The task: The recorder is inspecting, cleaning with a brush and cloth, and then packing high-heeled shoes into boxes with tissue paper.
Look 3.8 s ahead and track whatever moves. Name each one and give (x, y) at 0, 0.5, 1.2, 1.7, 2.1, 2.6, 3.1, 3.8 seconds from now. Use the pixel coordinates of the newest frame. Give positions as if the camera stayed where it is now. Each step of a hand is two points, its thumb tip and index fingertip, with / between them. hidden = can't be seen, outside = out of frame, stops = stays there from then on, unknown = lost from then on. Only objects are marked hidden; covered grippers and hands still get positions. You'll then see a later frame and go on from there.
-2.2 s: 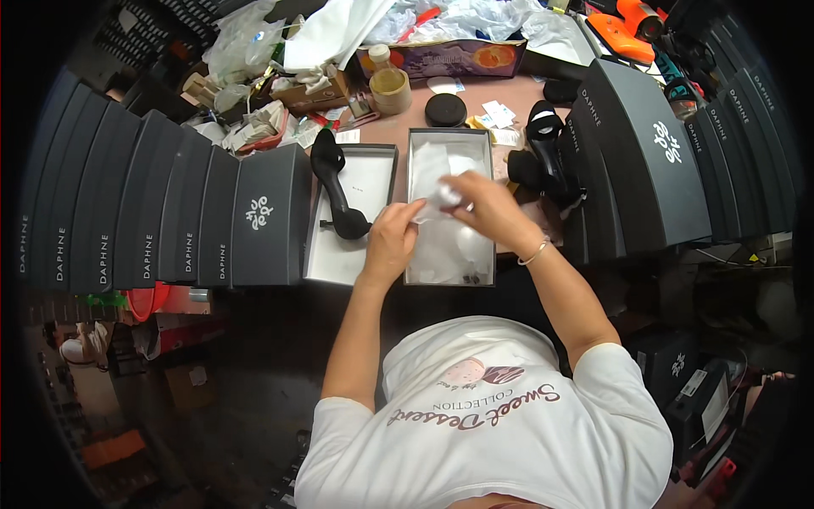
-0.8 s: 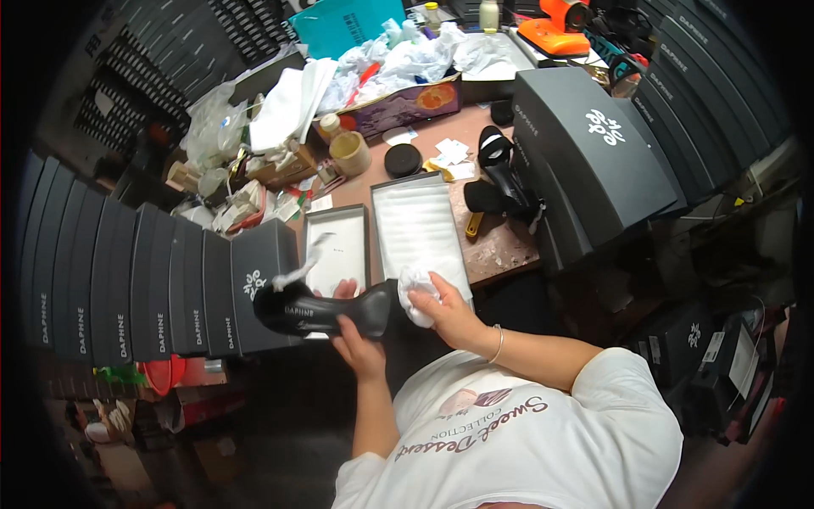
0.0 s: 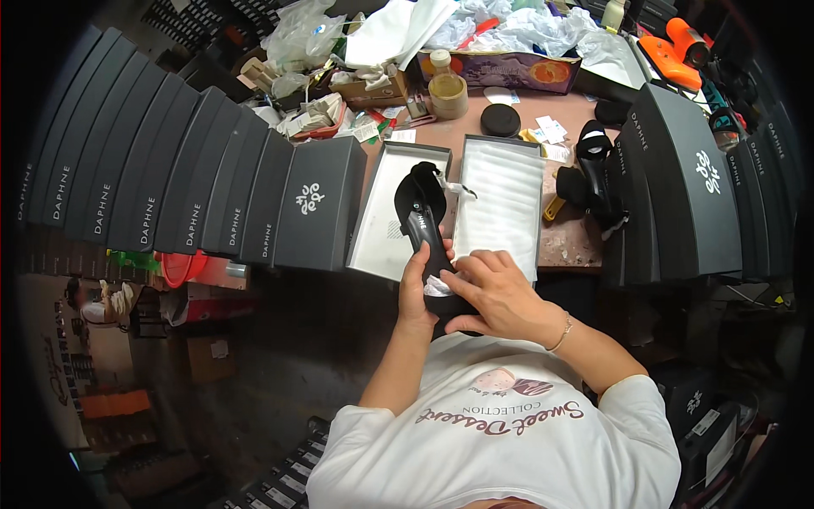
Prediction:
black high-heeled sandal: (429, 244) (428, 251) (373, 207) (384, 184) stops
crumpled white tissue wad: (439, 286) (433, 297) (391, 251) (382, 225) stops
white translucent liner sheet: (499, 204) (499, 204) (499, 204) (501, 212) (498, 212) (435, 214) (435, 207) (438, 215)
left hand: (423, 243)/(440, 230) (417, 246)/(438, 234) (374, 194)/(368, 184) (474, 237)/(470, 229) (482, 248)/(478, 238) (465, 281)/(467, 279) (461, 212)/(451, 193) (457, 218)/(452, 183)
right hand: (449, 330)/(448, 277) (446, 340)/(450, 299) (498, 270)/(499, 222) (521, 245)/(526, 214) (515, 240)/(513, 222) (423, 266)/(416, 237) (482, 230)/(478, 209) (509, 225)/(485, 203)

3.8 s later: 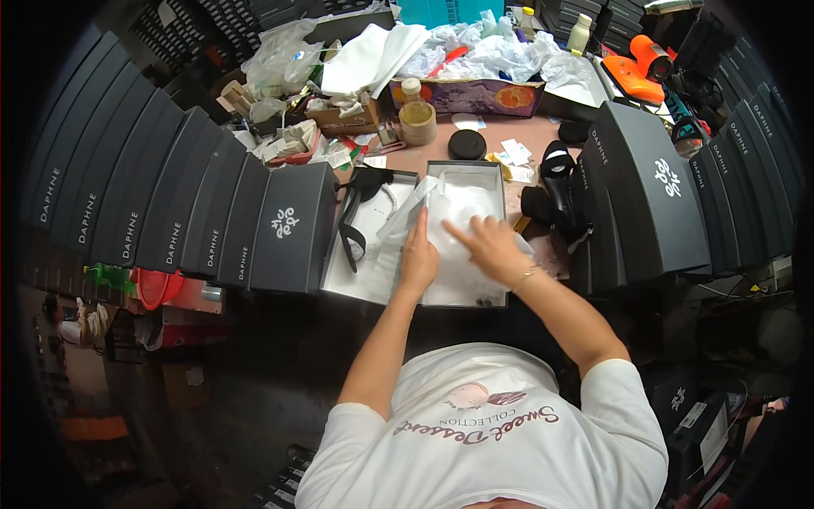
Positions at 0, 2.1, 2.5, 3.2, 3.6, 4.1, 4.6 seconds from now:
open gray shoe box: (464, 234) (464, 234) (447, 238) (472, 231) stops
white translucent liner sheet: (410, 238) (462, 232) (449, 242) (510, 228) stops
white shoe dust bag: (468, 223) (472, 219) (518, 254) (470, 212) (461, 214) (382, 195) (457, 216)
white shoe dust bag: hidden hidden (447, 242) hidden hidden (487, 233) hidden
left hand: (428, 241)/(423, 208) (426, 236)/(420, 227) (411, 253)/(396, 219) (433, 242)/(431, 226) (444, 248)/(423, 212) (349, 220)/(348, 200) (482, 262)/(477, 249)
right hand: (479, 245)/(455, 225) (486, 222)/(485, 202) (505, 227)/(496, 223) (495, 211)/(487, 203) (458, 265)/(448, 251) (564, 259)/(593, 238) (547, 234)/(564, 208)

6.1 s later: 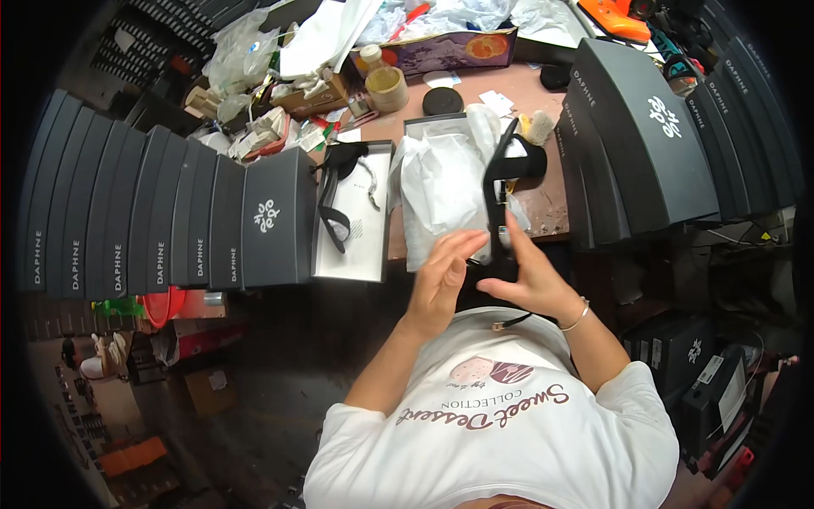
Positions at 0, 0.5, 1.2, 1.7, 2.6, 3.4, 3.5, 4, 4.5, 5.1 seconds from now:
black high-heeled sandal: (499, 210) (580, 215) (504, 218) (544, 213) (523, 237) (530, 231) (519, 228) (515, 195) (483, 205) (436, 221)
white shoe dust bag: (441, 185) (448, 178) (446, 208) (446, 180) (441, 164) (485, 179) (474, 171) (496, 161) (467, 207) (472, 216)
left hand: (465, 261)/(468, 228) (456, 202)/(458, 188) (456, 263)/(440, 242) (459, 206)/(455, 174) (379, 124)/(390, 121) (450, 205)/(446, 191) (452, 183)/(449, 174) (521, 250)/(538, 238) (511, 309)/(522, 300) (405, 223)/(408, 218)
right hand: (484, 288)/(508, 205) (574, 279)/(579, 202) (536, 271)/(504, 213) (589, 283)/(539, 210) (540, 305)/(523, 230) (575, 253)/(524, 215) (583, 258)/(518, 219) (520, 204)/(496, 185) (448, 202)/(437, 185) (486, 254)/(478, 221)

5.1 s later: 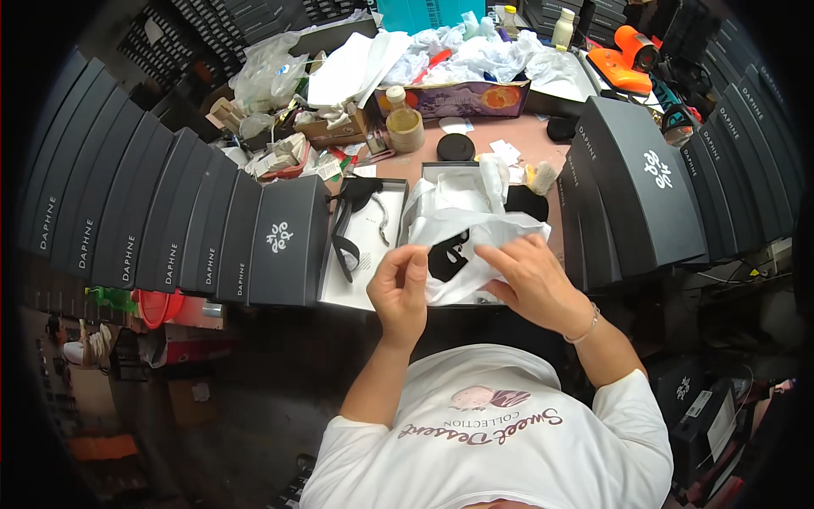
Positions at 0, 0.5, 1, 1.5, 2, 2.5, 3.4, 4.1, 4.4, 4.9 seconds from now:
black high-heeled sandal: (343, 224) (343, 224) (343, 224) (343, 224) (343, 224) (343, 224) (343, 224) (356, 261) (392, 304) (419, 349)
crumpled white tissue wad: (347, 258) (347, 258) (347, 258) (347, 258) (347, 258) (347, 258) (347, 258) (393, 322) (417, 353) (413, 389)
white shoe dust bag: (481, 255) (432, 232) (428, 297) (586, 269) (530, 214) (452, 233) stops
white shoe dust bag: (458, 197) (458, 210) (459, 219) (459, 226) (403, 136) (391, 228) (271, 373) (371, 354) (370, 378) (377, 389)
left hand: (421, 256)/(423, 252) (387, 251)/(392, 251) (379, 288)/(414, 274) (473, 265)/(487, 246) (360, 140)/(366, 129) (363, 220)/(377, 212) (241, 386)/(227, 368) (364, 296)/(368, 270) (364, 327)/(398, 293) (404, 328)/(440, 322)
right hand: (491, 290)/(486, 259) (463, 199)/(448, 187) (475, 360)/(469, 366) (606, 273)/(578, 249) (552, 232)/(542, 206) (434, 267)/(421, 245) (401, 285)/(396, 252) (390, 329)/(370, 311) (413, 272)/(393, 280) (414, 314)/(389, 295)

